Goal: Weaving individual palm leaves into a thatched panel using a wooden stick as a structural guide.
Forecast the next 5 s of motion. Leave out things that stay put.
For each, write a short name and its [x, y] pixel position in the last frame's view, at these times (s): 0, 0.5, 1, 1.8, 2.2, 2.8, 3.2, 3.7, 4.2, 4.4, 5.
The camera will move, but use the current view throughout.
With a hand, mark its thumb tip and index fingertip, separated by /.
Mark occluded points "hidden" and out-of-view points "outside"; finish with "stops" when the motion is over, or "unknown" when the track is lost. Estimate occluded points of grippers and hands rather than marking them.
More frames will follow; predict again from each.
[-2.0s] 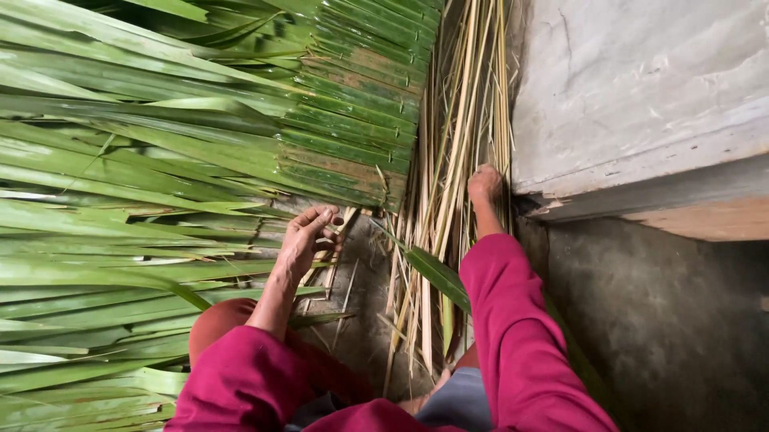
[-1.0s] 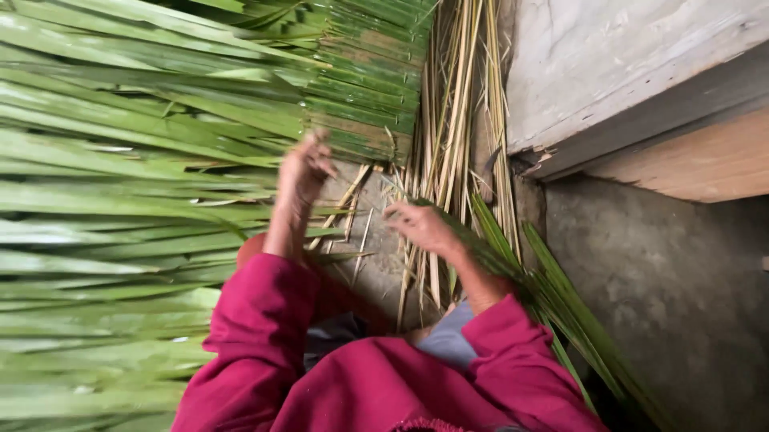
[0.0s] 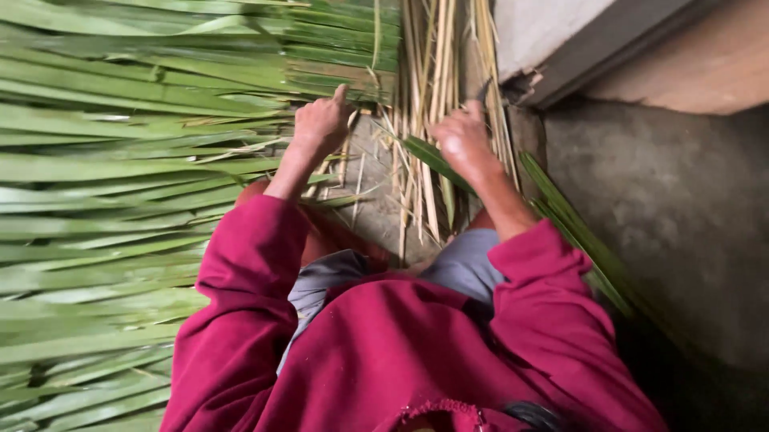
long thin green binding strip: [376, 36] [316, 69] [244, 108] [427, 133] [305, 50] [413, 133] [425, 130] [419, 124] [421, 128] [418, 125] [403, 121]
left hand: [346, 111]/[345, 92] [375, 103]/[378, 62] [441, 123]/[443, 129] [390, 148]/[392, 167] [423, 127]/[426, 114] [416, 137]/[421, 138] [427, 138]/[422, 137] [418, 136]/[413, 121] [413, 141]/[410, 125] [414, 143]/[414, 135] [403, 139]/[405, 137]
right hand: [437, 130]/[435, 136] [422, 147]/[430, 162] [394, 166]/[407, 173] [467, 117]/[454, 118] [395, 160]/[400, 157] [419, 121]/[420, 120] [430, 130]/[423, 116] [424, 125]/[428, 121] [434, 132]/[424, 124] [428, 121]/[423, 116] [399, 105]/[400, 104]

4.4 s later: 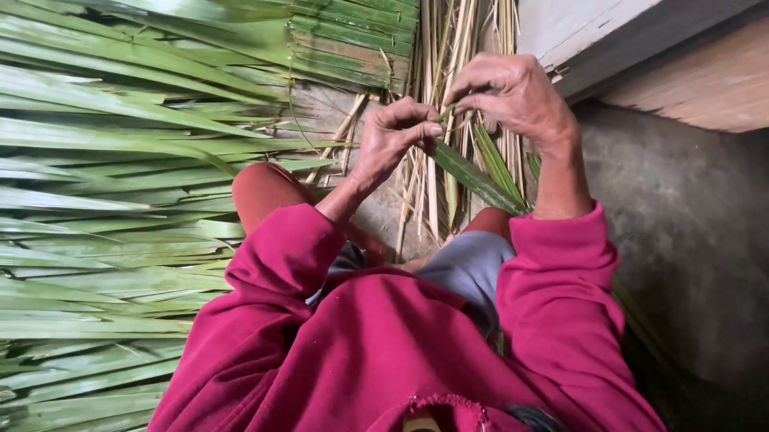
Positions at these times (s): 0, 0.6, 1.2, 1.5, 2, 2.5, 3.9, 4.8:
long thin green binding strip: [445, 113] [428, 108] [429, 87] [387, 40] [362, 29] [359, 59] [469, 195] hidden
left hand: [439, 131]/[438, 123] [427, 126]/[429, 124] [422, 114]/[420, 119] [387, 72]/[385, 75] [353, 21]/[359, 28] [334, 12]/[342, 16] [399, 226]/[391, 236] [459, 105]/[455, 55]
right hand: [455, 109]/[450, 103] [425, 91]/[427, 90] [439, 85]/[440, 40] [400, 128]/[399, 113] [387, 128]/[389, 132] [385, 177]/[387, 179] [534, 135]/[541, 166] [493, 49]/[477, 63]

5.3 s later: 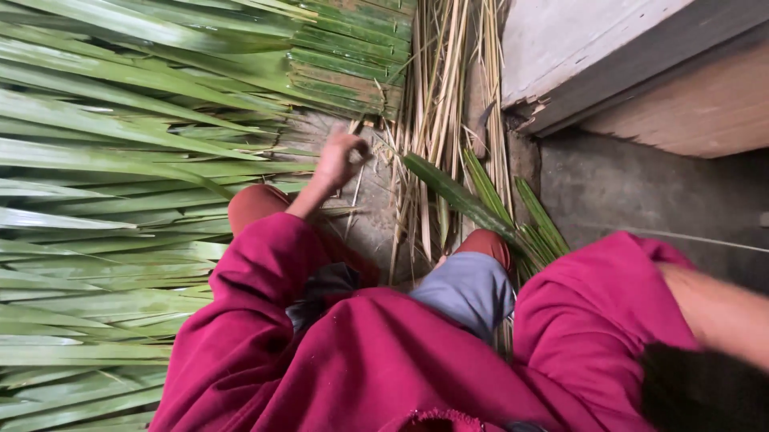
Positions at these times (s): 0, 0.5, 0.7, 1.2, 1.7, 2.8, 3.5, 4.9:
long thin green binding strip: hidden [360, 43] [370, 66] [308, 33] [416, 121] [430, 115] [284, 89] [311, 101]
dark green palm leaf: [459, 198] [459, 198] [459, 198] [459, 198] [459, 198] [459, 198] [442, 182] [532, 236]
light green palm leaf: [485, 187] [485, 187] [485, 187] [485, 187] [485, 187] [485, 187] [485, 187] [495, 207]
left hand: [369, 154]/[365, 150] [387, 66]/[392, 59] [368, 26]/[387, 42] [313, 35]/[326, 38] [407, 157]/[408, 132] [414, 224]/[419, 235] [287, 124]/[295, 127] [308, 135]/[306, 130]

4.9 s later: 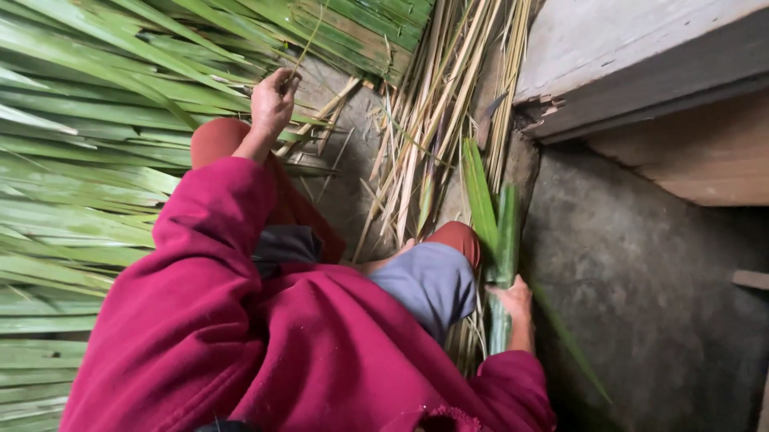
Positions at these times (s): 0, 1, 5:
long thin green binding strip: [308, 44] [305, 35] [274, 1]
dark green palm leaf: [507, 240] [519, 205] [468, 184]
light green palm leaf: [479, 198] [560, 183] hidden
left hand: [297, 82]/[296, 77] [294, 72]/[299, 71] [247, 83]/[245, 81]
right hand: [489, 290]/[511, 282] [488, 246]/[520, 245] unknown

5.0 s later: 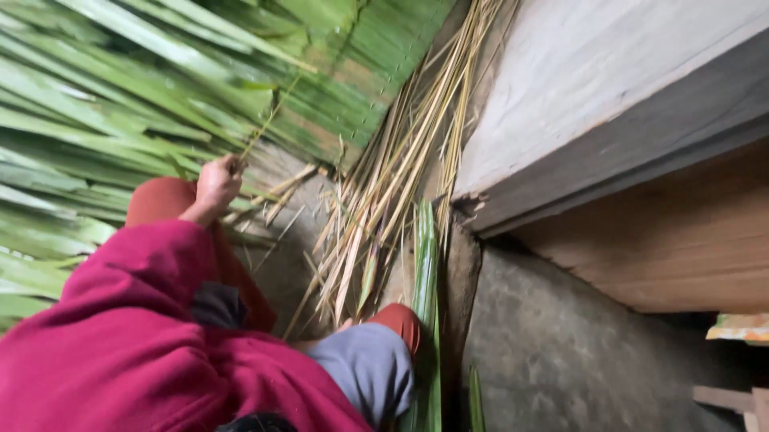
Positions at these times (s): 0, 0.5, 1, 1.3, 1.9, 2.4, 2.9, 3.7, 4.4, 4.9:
long thin green binding strip: [274, 113] [266, 105] [254, 100] [252, 103] [266, 106] [261, 99] [256, 91] [283, 111] [341, 111] [339, 115]
narrow green palm leaf: [476, 400] [505, 391] [535, 383] [343, 220] [417, 209] [321, 217] [271, 193] [371, 206] [459, 196] [436, 203]
left hand: [242, 169]/[241, 168] [248, 170]/[246, 169] [263, 163]/[263, 166] [277, 169]/[279, 171] [273, 164]/[273, 167] [275, 180]/[274, 177] [298, 180]/[304, 179] [304, 184]/[308, 183] [327, 187]/[329, 189] [329, 195]/[335, 190]

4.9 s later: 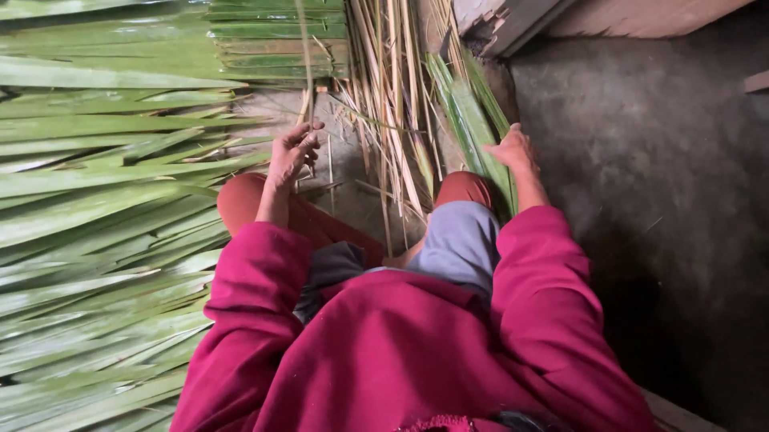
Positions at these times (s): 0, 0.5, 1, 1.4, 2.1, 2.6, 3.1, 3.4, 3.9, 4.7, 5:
long thin green binding strip: [306, 60] [285, 80] stops
dark green palm leaf: [460, 124] [460, 124] [460, 124] [460, 124] [454, 116] [456, 116] [444, 102] [450, 124] [458, 84] [390, 136] [389, 145]
narrow green palm leaf: [490, 108] [478, 119] [467, 112] [474, 100] [499, 85] [509, 87] [468, 97] [474, 111] [469, 77] [425, 104] [457, 143]
left hand: [316, 135]/[318, 126] [347, 148]/[323, 116] [391, 156]/[392, 153] [453, 140]/[433, 119] [462, 112]/[461, 106] [461, 109]/[461, 100] [452, 107]/[452, 97] [448, 112]/[448, 102] [413, 131]/[404, 121] [382, 130]/[377, 135] [374, 132]/[374, 133]
right hand: [486, 147]/[514, 131] [480, 160]/[502, 144] [468, 161]/[486, 144] [484, 151]/[493, 132] [482, 142]/[510, 101] [510, 136]/[523, 102] [469, 150]/[488, 105] [471, 156]/[484, 114] [481, 126]/[484, 83] [448, 140]/[460, 126] [455, 151]/[469, 134]

